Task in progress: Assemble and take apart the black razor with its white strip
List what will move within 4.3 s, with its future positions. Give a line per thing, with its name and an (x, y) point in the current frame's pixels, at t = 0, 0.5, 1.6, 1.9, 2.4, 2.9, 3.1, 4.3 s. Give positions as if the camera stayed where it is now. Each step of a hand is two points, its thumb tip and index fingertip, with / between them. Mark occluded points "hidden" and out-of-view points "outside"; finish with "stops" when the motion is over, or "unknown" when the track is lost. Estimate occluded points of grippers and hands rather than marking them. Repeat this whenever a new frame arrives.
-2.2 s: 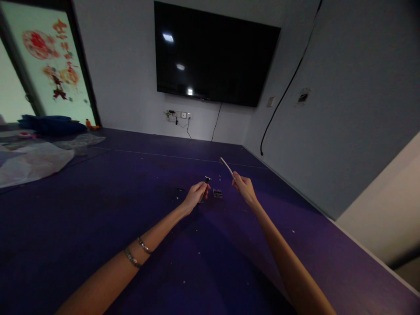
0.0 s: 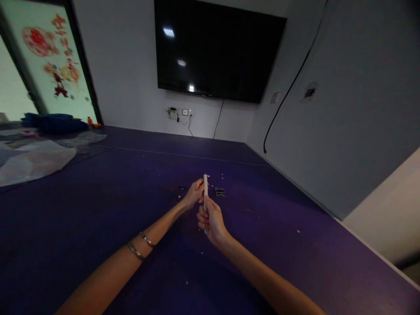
white toothbrush-like strip: (206, 198) (208, 196) (208, 196) (207, 197) (214, 188) (216, 179) (215, 182) (219, 184)
right hand: (207, 194)/(204, 202) (208, 193)/(205, 201) (209, 193)/(206, 200) (208, 194)/(205, 202) (214, 188)/(210, 191) (214, 177)/(219, 185) (211, 180)/(218, 189) (216, 181)/(222, 190)

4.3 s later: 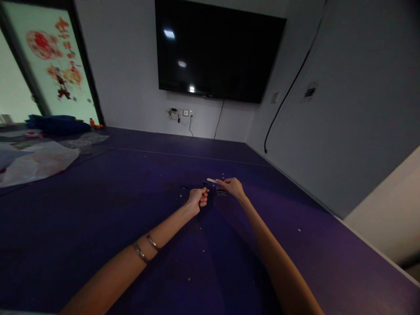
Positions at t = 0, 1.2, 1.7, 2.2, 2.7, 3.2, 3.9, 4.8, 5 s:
black and grey razor handle: (203, 194) (206, 188) stops
white toothbrush-like strip: (220, 183) (219, 177) (222, 176) (222, 176) (226, 179) (229, 170) (215, 205) stops
left hand: (206, 189)/(208, 191) (210, 183)/(212, 185) (210, 183)/(211, 185) (211, 184)/(212, 186) (210, 184)/(211, 186) (209, 182)/(210, 183) (208, 179)/(209, 180) (210, 181)/(210, 183) (209, 182)/(210, 184)
right hand: (217, 180)/(223, 190) (222, 176)/(218, 174) (224, 176)/(220, 175) (225, 176)/(221, 176) (229, 179)/(224, 178) (231, 173)/(227, 168) (214, 196)/(216, 198) (225, 188)/(223, 188) (224, 190)/(221, 189)

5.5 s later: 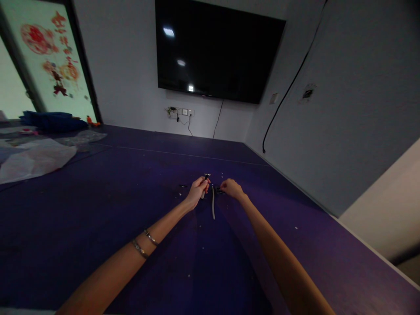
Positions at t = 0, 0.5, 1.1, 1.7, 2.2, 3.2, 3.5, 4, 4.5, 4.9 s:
black and grey razor handle: (205, 186) (204, 187) (206, 190) (209, 191) (209, 191) (210, 193) (209, 189) (204, 182) (206, 189) (205, 197)
razor cartridge with green strip: (219, 187) (219, 180) (215, 178) (212, 178) (211, 178) (211, 179) (210, 175) (206, 166) (208, 177) (207, 186)
left hand: (209, 181)/(210, 183) (207, 181)/(209, 183) (210, 187)/(211, 185) (215, 191)/(208, 189) (214, 190)/(208, 189) (215, 191)/(208, 190) (213, 186)/(207, 184) (205, 175)/(208, 175) (195, 175)/(199, 173) (181, 180)/(186, 179)
right hand: (223, 189)/(221, 189) (222, 183)/(219, 182) (221, 182)/(215, 179) (217, 181)/(210, 178) (217, 180)/(210, 178) (218, 181)/(209, 181) (216, 176)/(210, 171) (206, 183)/(204, 186) (206, 188)/(209, 193) (205, 195)/(209, 193)

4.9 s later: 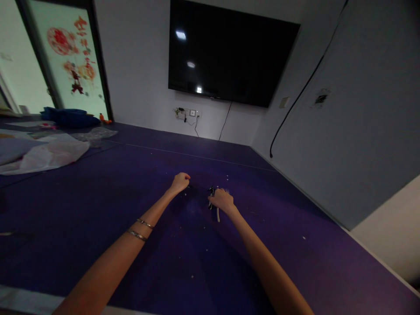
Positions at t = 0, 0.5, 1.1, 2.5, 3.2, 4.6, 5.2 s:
black and grey razor handle: (211, 199) (211, 200) (212, 202) (212, 202) (212, 202) (214, 200) (217, 193)
small black razor cartridge: (189, 186) (189, 186) (188, 186) (223, 188) hidden hidden hidden
left hand: (187, 180)/(191, 179) (186, 185)/(187, 182) (186, 185)/(187, 186) (223, 196)/(223, 187) (224, 196)/(226, 185) (214, 200)/(210, 198) (219, 197)/(214, 198)
right hand: (210, 197)/(214, 195) (212, 197)/(215, 195) (229, 184)/(229, 187) (231, 188)/(228, 188) (231, 191)/(227, 191) (231, 188)/(227, 189) (224, 188)/(224, 187)

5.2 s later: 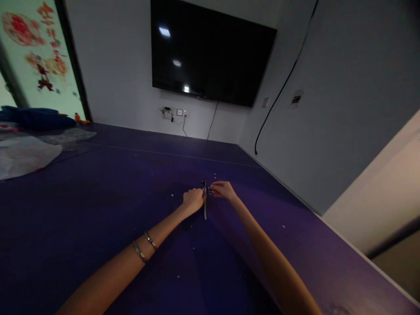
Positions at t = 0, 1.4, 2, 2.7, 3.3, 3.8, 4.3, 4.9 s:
black and grey razor handle: (203, 192) (251, 202) stops
white toothbrush-like strip: (205, 201) (207, 200) (225, 194) (265, 197) (264, 205) stops
clear razor cartridge case: (213, 192) (213, 192) (213, 192) (213, 191) (213, 191) (212, 191) (229, 198) (246, 196)
left hand: (205, 195)/(201, 198) (205, 202)/(202, 205) (222, 199)/(218, 199) (214, 194)/(212, 188) (211, 194)/(212, 190) (211, 193)/(213, 185) (226, 203)/(228, 188) (223, 199)/(225, 188)
right hand: (210, 186)/(210, 185) (251, 198)/(251, 199) (218, 191)/(217, 191) (258, 197)/(260, 200) (260, 204)/(261, 204) (260, 196)/(261, 197) (234, 208)/(229, 193) (250, 203)/(245, 192)

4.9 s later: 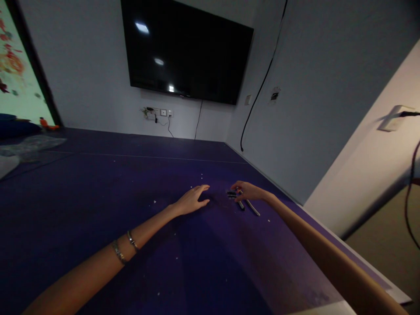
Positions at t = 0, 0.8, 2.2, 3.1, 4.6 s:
black and grey razor handle: (240, 205) (240, 205) (240, 205) (240, 205) (226, 190)
clear razor cartridge case: (232, 195) (253, 198) stops
razor cartridge with green strip: (232, 191) (232, 191) (232, 191) (232, 191) (221, 179)
left hand: (208, 201)/(210, 189) (180, 199)/(183, 193) (145, 199)/(145, 193) (143, 201)/(144, 195) (169, 189)/(173, 187)
right hand: (236, 201)/(231, 191) (259, 201)/(250, 195) (213, 203)/(214, 197) (213, 204)/(214, 197) (231, 194)/(228, 194)

